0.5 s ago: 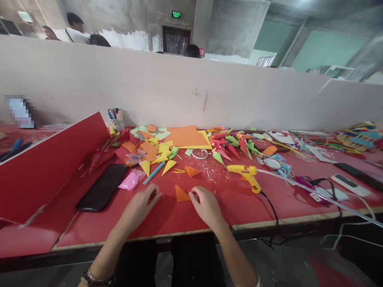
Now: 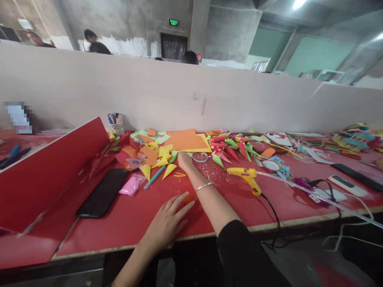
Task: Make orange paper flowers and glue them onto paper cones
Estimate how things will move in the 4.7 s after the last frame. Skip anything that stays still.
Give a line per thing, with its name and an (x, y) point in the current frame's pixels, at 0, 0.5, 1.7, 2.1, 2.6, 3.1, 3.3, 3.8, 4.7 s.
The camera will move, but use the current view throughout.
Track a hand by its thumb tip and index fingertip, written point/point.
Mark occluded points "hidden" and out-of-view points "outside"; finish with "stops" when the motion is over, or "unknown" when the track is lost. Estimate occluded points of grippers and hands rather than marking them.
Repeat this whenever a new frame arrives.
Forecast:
left hand: (183, 217)/(193, 203) (187, 204)/(191, 203) (185, 202)/(188, 199) (188, 205)/(190, 202) (189, 204)/(188, 204) (187, 205)/(189, 205) (187, 204)/(189, 204) (186, 201)/(185, 201) (184, 201)/(181, 203)

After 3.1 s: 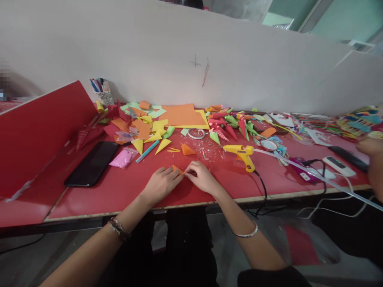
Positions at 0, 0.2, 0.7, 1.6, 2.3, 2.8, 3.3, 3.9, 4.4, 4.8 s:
orange paper triangle: (178, 170) (178, 169) (182, 173) (180, 173) (165, 171) (174, 178) (169, 182) (171, 191) (167, 189) (173, 194)
thin wooden stick: (185, 174) (184, 173) hidden hidden (152, 182) hidden hidden hidden hidden hidden
left hand: (178, 179)/(180, 179) (178, 178)/(181, 178) (178, 176)/(177, 176) (175, 175)/(173, 177) (171, 175)/(172, 181) (172, 179)/(175, 178) (171, 181)/(165, 192) (170, 190)/(164, 194) (170, 187)/(159, 201) (165, 188)/(163, 194)
right hand: (186, 174)/(186, 176) (186, 173)/(186, 175) (186, 174)/(184, 175) (184, 175)/(186, 175) (178, 173)/(181, 173) (180, 178)/(186, 181) (175, 182)/(178, 180) (173, 190)/(182, 198) (176, 184)/(175, 184) (173, 195)/(182, 206)

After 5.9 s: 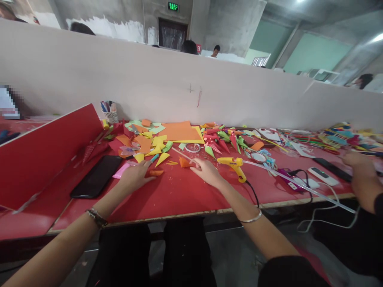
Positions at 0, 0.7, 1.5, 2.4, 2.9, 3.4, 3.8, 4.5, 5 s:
orange paper triangle: (184, 163) (177, 179) (173, 188) (173, 181) (176, 182) (170, 178) (171, 184) (165, 180) (166, 184)
thin wooden stick: (183, 155) (177, 168) (170, 192) (176, 189) (177, 186) (174, 186) (175, 188) (171, 185) (172, 185)
left hand: (155, 176)/(153, 164) (160, 191)/(158, 181) (171, 184)/(169, 183) (173, 183)/(170, 182) (177, 185)/(170, 186) (174, 182)/(173, 182) (175, 190)/(175, 187) (172, 185)/(169, 193) (171, 186)/(170, 194)
right hand: (192, 169)/(191, 165) (185, 177)/(185, 182) (188, 193)/(180, 188) (184, 189)/(181, 180) (184, 186)/(181, 179) (182, 186)/(176, 174) (179, 190)/(182, 190) (176, 185)/(176, 184) (174, 186)/(176, 189)

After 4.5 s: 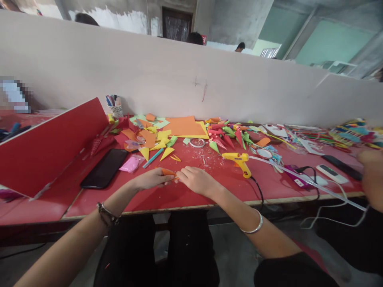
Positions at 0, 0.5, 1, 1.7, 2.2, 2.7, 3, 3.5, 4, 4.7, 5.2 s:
orange paper triangle: (169, 173) (171, 177) (169, 179) (174, 191) (167, 174) (175, 188) (168, 181) (173, 185) (171, 177) (167, 166) (174, 162)
thin wooden stick: (175, 179) (176, 178) (174, 184) hidden hidden hidden hidden hidden hidden (201, 151) (201, 151)
left hand: (177, 178)/(174, 185) (175, 179)/(175, 187) (176, 184)/(171, 193) (167, 189)/(170, 190) (171, 177)/(168, 187) (172, 189)/(169, 193) (170, 180)/(167, 191) (166, 186)/(165, 191) (167, 177)/(166, 179) (171, 170)/(171, 166) (170, 171)/(166, 160)
right hand: (180, 179)/(180, 178) (179, 179)/(180, 182) (177, 183)/(180, 184) (180, 188)/(182, 194) (176, 178)/(177, 179) (177, 190)/(183, 199) (175, 180)/(175, 180) (174, 188)/(182, 198) (171, 181)/(178, 189) (178, 163)/(177, 155) (179, 161)/(179, 161)

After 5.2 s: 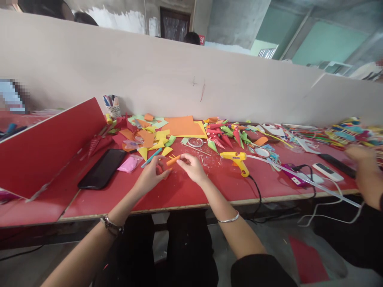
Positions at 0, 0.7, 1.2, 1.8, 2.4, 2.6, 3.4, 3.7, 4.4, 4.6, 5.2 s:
orange paper triangle: (160, 169) (167, 173) (170, 145) (172, 148) (173, 154) (174, 155) (174, 154) (174, 155) (165, 168) stops
orange paper triangle: (172, 161) (180, 155) (183, 150) hidden hidden hidden hidden hidden (184, 152) (184, 153) (176, 147)
left hand: (168, 170)/(165, 160) (164, 169)/(167, 168) (167, 148)/(168, 144) (171, 155)/(171, 153) (170, 148)/(171, 150) (176, 154)/(178, 155) (173, 154)/(177, 155) (170, 153)/(175, 156) (163, 146)/(165, 147) (163, 146)/(166, 147) (170, 146)/(173, 145)
right hand: (178, 161)/(177, 161) (180, 153)/(181, 154) (184, 151)/(186, 153) (177, 152)/(178, 145) (179, 152)/(176, 152) (178, 153)/(174, 153) (178, 153)/(177, 153) (179, 154)/(177, 154) (186, 150)/(186, 147) (186, 152)/(185, 151) (181, 149)/(180, 149)

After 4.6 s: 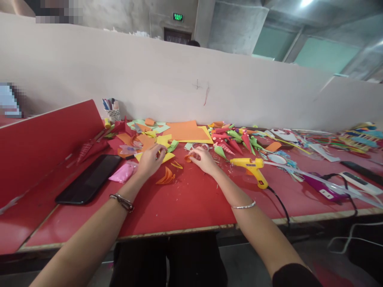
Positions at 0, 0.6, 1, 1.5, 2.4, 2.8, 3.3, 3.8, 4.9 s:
orange paper triangle: (166, 177) (166, 177) (166, 177) (166, 177) (166, 177) (166, 177) (169, 174) (170, 170) (166, 179)
orange paper triangle: (189, 159) (179, 152) (177, 153) (179, 153) (184, 154) (183, 159) stops
left hand: (164, 151)/(167, 152) (172, 151)/(175, 149) (176, 156)/(178, 147) (174, 156)/(177, 146) (166, 152)/(170, 147) (167, 152)/(170, 148) (164, 179)/(164, 173) (164, 170)/(164, 168) (159, 181)/(167, 170)
right hand: (191, 158)/(189, 157) (185, 154)/(183, 154) (185, 154)/(185, 153) (186, 154)/(183, 149) (191, 155)/(187, 154) (192, 160)/(188, 158) (191, 156)/(188, 158) (180, 164)/(176, 160) (245, 186)/(245, 193)

